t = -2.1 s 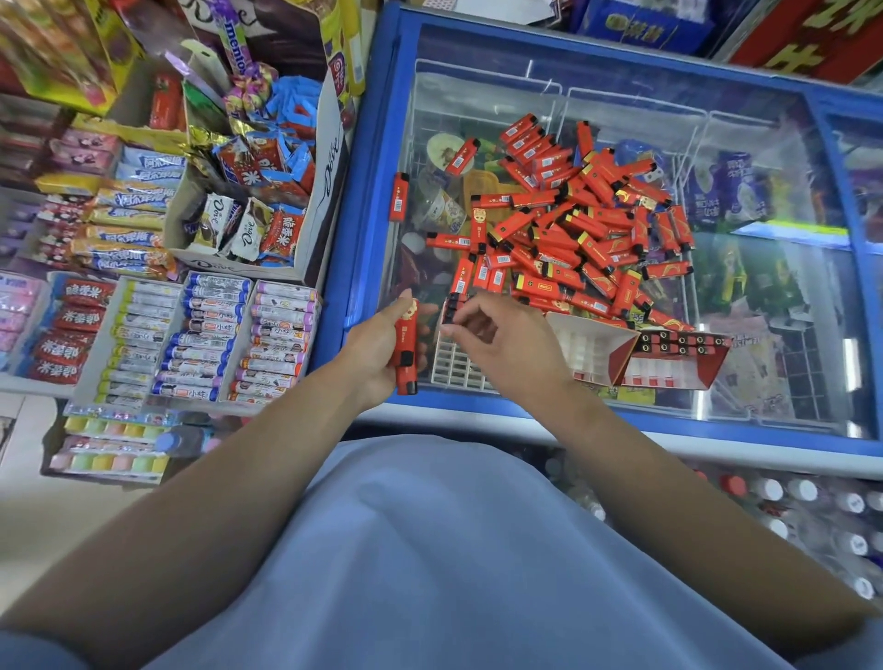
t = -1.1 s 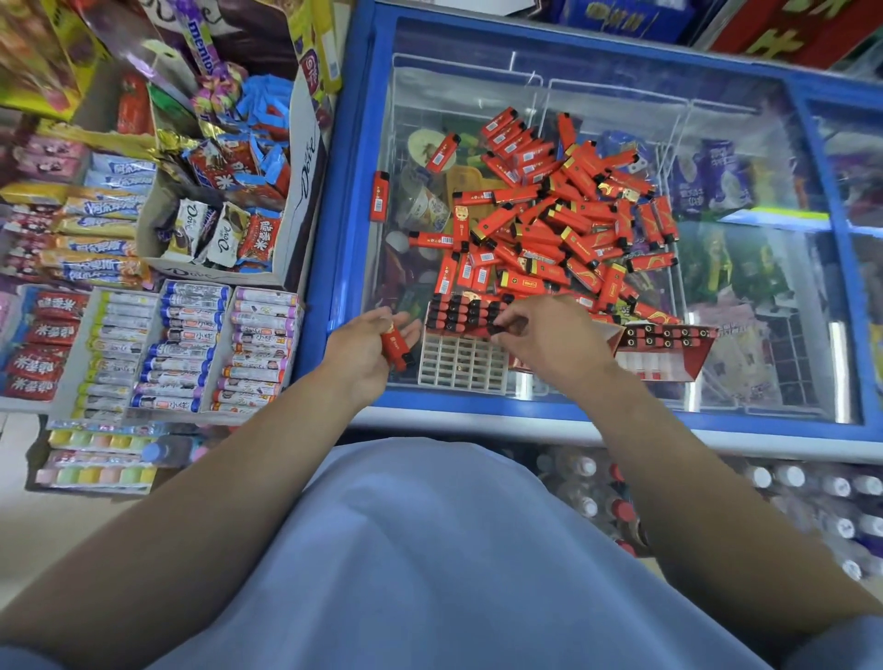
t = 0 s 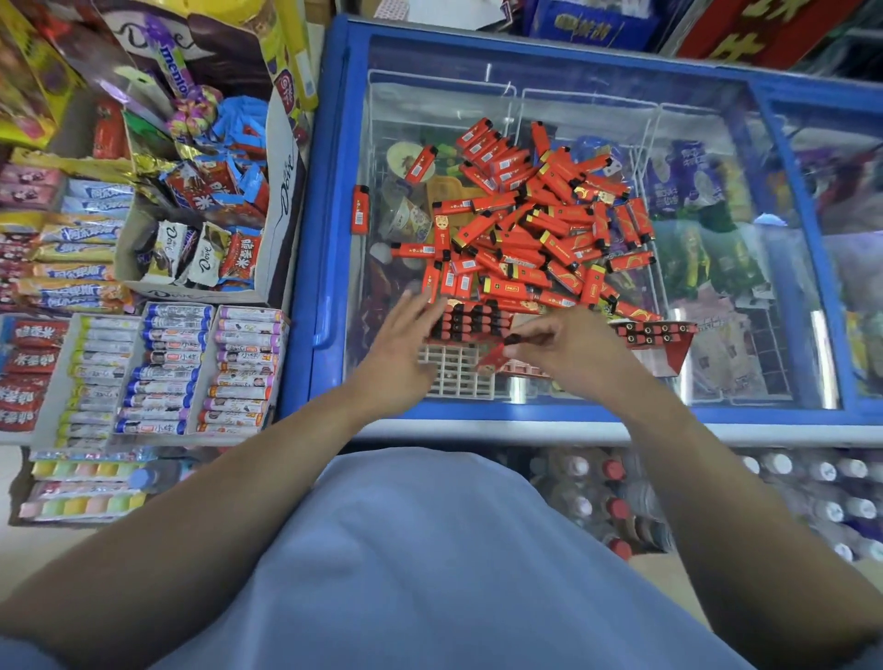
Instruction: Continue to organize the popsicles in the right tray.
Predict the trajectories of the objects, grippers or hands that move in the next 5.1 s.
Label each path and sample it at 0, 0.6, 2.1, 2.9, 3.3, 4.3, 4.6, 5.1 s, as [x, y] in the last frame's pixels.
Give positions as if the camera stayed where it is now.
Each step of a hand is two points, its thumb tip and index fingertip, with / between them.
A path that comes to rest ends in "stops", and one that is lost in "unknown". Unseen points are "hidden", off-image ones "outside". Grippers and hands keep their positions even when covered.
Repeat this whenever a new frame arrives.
red lighter with black cap: [497, 354] [485, 336] hidden hidden hidden hidden hidden hidden
bunch of red lighters: hidden hidden hidden [509, 203] [477, 181] [532, 306] [529, 314] [527, 323]
red lighter with gold trim: hidden hidden hidden [568, 225] [563, 238] [625, 360] [629, 353] [637, 330]
left hand: [426, 364]/[442, 296] [439, 396]/[446, 308] [520, 281]/[510, 238] [514, 224]/[493, 220] [505, 212]/[497, 202] [559, 332]/[548, 315] [555, 340]/[547, 324] [551, 347]/[536, 334]
right hand: [507, 349]/[509, 343] [483, 334]/[482, 325] [555, 254]/[542, 218] [572, 237]/[563, 228] [571, 247]/[576, 233] [641, 360]/[642, 363] [624, 345]/[629, 347] [623, 323]/[638, 342]

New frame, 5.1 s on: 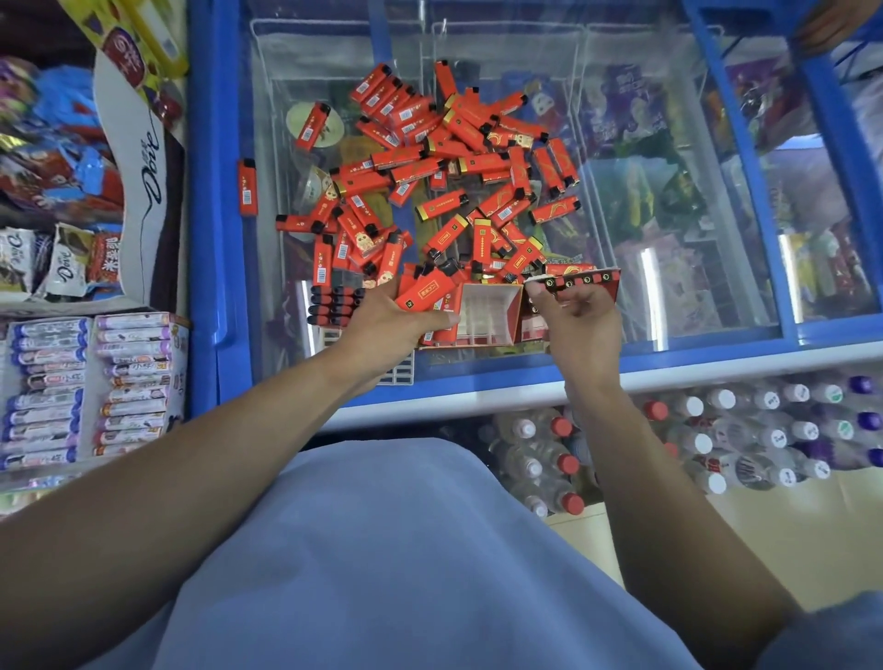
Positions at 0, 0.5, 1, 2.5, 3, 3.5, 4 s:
bunch of red lighters: [429, 294] [445, 311] [446, 312] [305, 325] [301, 327] [315, 351] [323, 347]
red lighter with gold trim: [549, 287] [549, 283] [567, 305] hidden hidden hidden hidden
red lighter with gold trim: hidden hidden hidden hidden hidden [337, 343] [465, 321]
left hand: [457, 317]/[441, 305] [469, 337]/[458, 309] [475, 330]/[464, 314] [347, 321]/[339, 313] [343, 332]/[336, 324] [359, 358]/[361, 338] [366, 349]/[358, 334]
right hand: [531, 281]/[554, 299] [574, 278]/[572, 272] [572, 312]/[569, 296] [403, 341]/[416, 330] [399, 323]/[420, 325] [335, 333]/[339, 314] [468, 305]/[476, 303]

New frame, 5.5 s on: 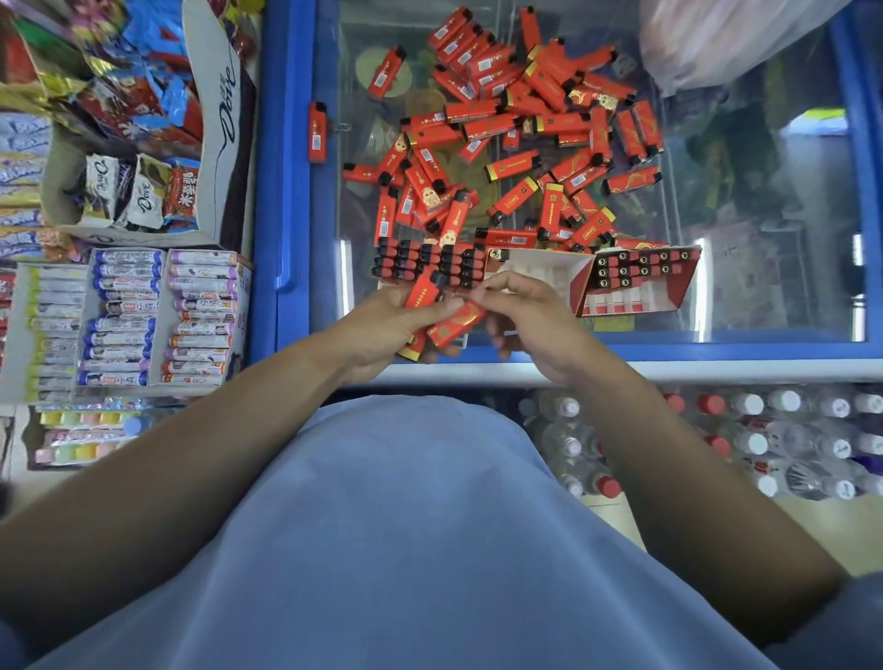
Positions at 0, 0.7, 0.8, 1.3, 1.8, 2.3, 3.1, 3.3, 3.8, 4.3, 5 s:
bunch of red lighters: [419, 307] [423, 305] [424, 305] [422, 304] [419, 306] [427, 308] [489, 310] [494, 309] [497, 307] [494, 309] [540, 315]
red lighter with gold trim: [457, 323] [518, 262] [516, 260] [515, 260] [520, 261] [518, 258] stops
red lighter with gold trim: hidden hidden hidden hidden hidden [435, 313] [666, 297] [658, 284] [645, 275] [655, 275] hidden
left hand: [460, 303]/[462, 306] [431, 286]/[454, 293] [432, 288]/[454, 292] [441, 289]/[455, 288] [427, 272]/[450, 291] [452, 291]/[457, 293] [512, 296]/[521, 295] [509, 304]/[523, 295] [512, 301]/[513, 293] [508, 302]/[515, 295] [507, 316]/[514, 295]
right hand: [477, 295]/[476, 303] [530, 255]/[522, 257] [524, 252]/[518, 254] [523, 255]/[515, 255] [528, 255]/[519, 253] [477, 266]/[482, 284] [692, 302]/[690, 304] [665, 277]/[672, 285] [653, 268]/[654, 280] [663, 272]/[658, 286] [563, 298]/[562, 303]

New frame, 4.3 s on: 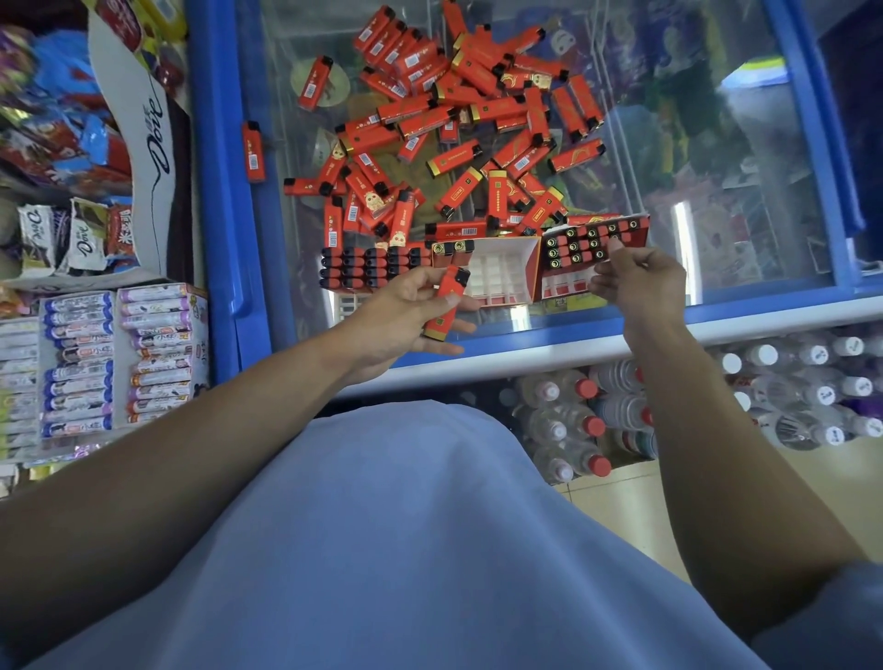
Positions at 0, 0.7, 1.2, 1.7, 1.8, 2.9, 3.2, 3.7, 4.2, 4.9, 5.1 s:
bunch of red lighters: [444, 305] [493, 304] [627, 257] [612, 247] [612, 245] hidden hidden hidden hidden hidden hidden
red lighter with barcode: hidden hidden hidden hidden hidden [328, 165] [293, 156] [269, 93] stops
red lighter with cartoon face: hidden hidden hidden hidden hidden [360, 188] [360, 188] [398, 140] [408, 154] [400, 153] [392, 130]
left hand: [457, 297]/[463, 288] [458, 311]/[463, 288] [450, 340]/[453, 240] [452, 342]/[453, 240] [454, 341]/[454, 241] [323, 213]/[305, 169] [276, 171]/[279, 157] [408, 163]/[380, 103] [409, 189]/[384, 90] [397, 165]/[380, 133] [385, 141]/[373, 124]
right hand: [614, 244]/[612, 260] [514, 285]/[514, 290] [636, 249]/[631, 254] [616, 241]/[618, 251] [619, 236]/[623, 246] [421, 181]/[421, 160] [422, 164]/[420, 142] [413, 154]/[423, 139] [438, 164]/[441, 146] [456, 173]/[458, 156] [447, 177]/[446, 159]

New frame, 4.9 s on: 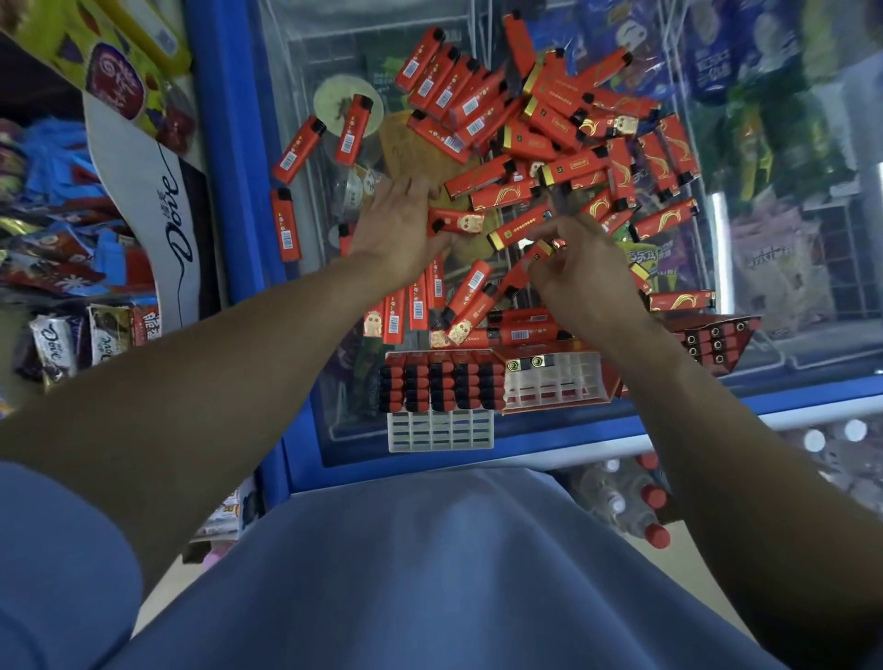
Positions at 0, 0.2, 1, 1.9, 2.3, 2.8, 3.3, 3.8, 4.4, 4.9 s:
red lighter with cartoon face: [457, 221] [449, 198] [331, 252] [337, 255] [335, 263] stops
bunch of red lighters: hidden hidden [345, 336] [377, 303] [393, 291] [369, 281] [385, 282] [308, 370] [347, 436] [355, 442]
red lighter with barcode: hidden hidden hidden hidden hidden hidden [470, 311] [488, 422] [421, 464] [398, 426]
red lighter with black cap: hidden hidden hidden hidden hidden hidden [508, 317] [549, 471] [476, 506] [430, 500]
left hand: [453, 235]/[431, 194] [440, 210]/[425, 187] [370, 274]/[365, 286] [401, 310]/[369, 281] [403, 312]/[385, 304] [393, 284]/[370, 277] [412, 298]/[384, 300] [330, 331]/[331, 343] [376, 419]/[366, 404] [378, 433]/[371, 424]
right hand: [529, 259]/[531, 237] [518, 264]/[517, 243] [327, 235]/[351, 220] [418, 271]/[436, 264] [433, 288]/[437, 285] [411, 294]/[417, 283] [492, 281]/[489, 300] [512, 391]/[492, 383] [437, 440]/[441, 441] [416, 427]/[404, 425]

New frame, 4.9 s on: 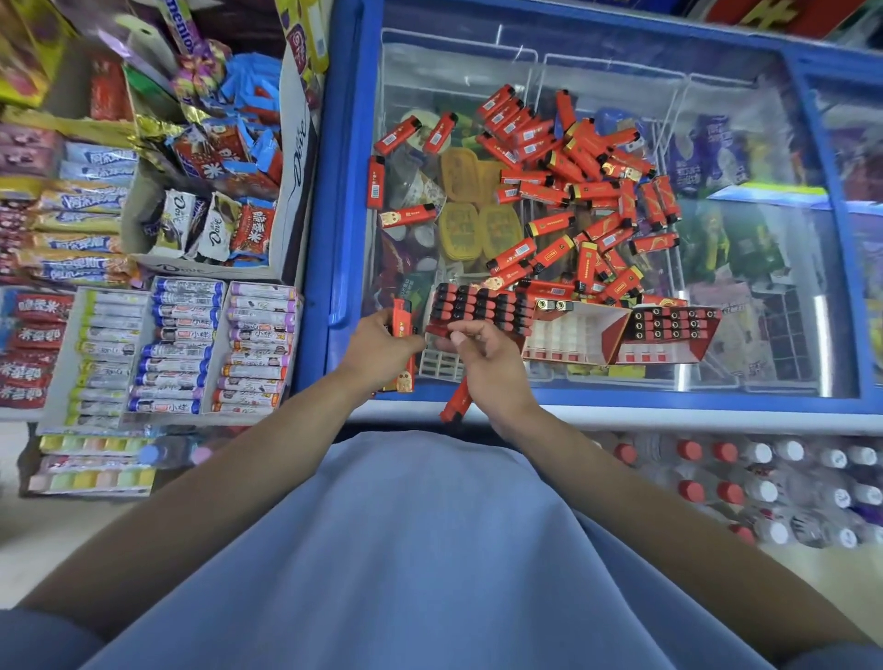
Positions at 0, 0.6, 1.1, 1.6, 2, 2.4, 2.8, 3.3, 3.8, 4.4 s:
bunch of red lighters: [402, 345] [407, 344] [407, 346] [396, 356] [389, 360] [392, 355] [391, 347] [419, 371] [409, 364] [414, 357]
red lighter with barcode: [444, 332] [457, 314] hidden hidden hidden hidden hidden hidden hidden hidden
red lighter with black cap: [458, 401] [457, 377] [465, 348] [475, 335] [469, 329] [468, 324] [468, 325] hidden hidden hidden
red lighter with black cap: hidden hidden hidden hidden hidden hidden hidden [423, 343] [485, 354] [486, 336]
left hand: [423, 340]/[419, 333] [435, 337]/[429, 330] [435, 332]/[426, 327] [426, 335]/[415, 332] [416, 340]/[407, 338] [419, 326]/[414, 332] [417, 316]/[412, 327] [457, 376]/[452, 347] [438, 342]/[424, 319] [448, 327]/[430, 311]
right hand: [459, 335]/[449, 332] [466, 304]/[472, 334] [468, 337]/[453, 337] [476, 343]/[473, 321] [466, 337]/[467, 321] [462, 336]/[465, 321] [466, 340]/[471, 326] [401, 322]/[415, 330] [483, 332]/[497, 342] [487, 334]/[485, 332]

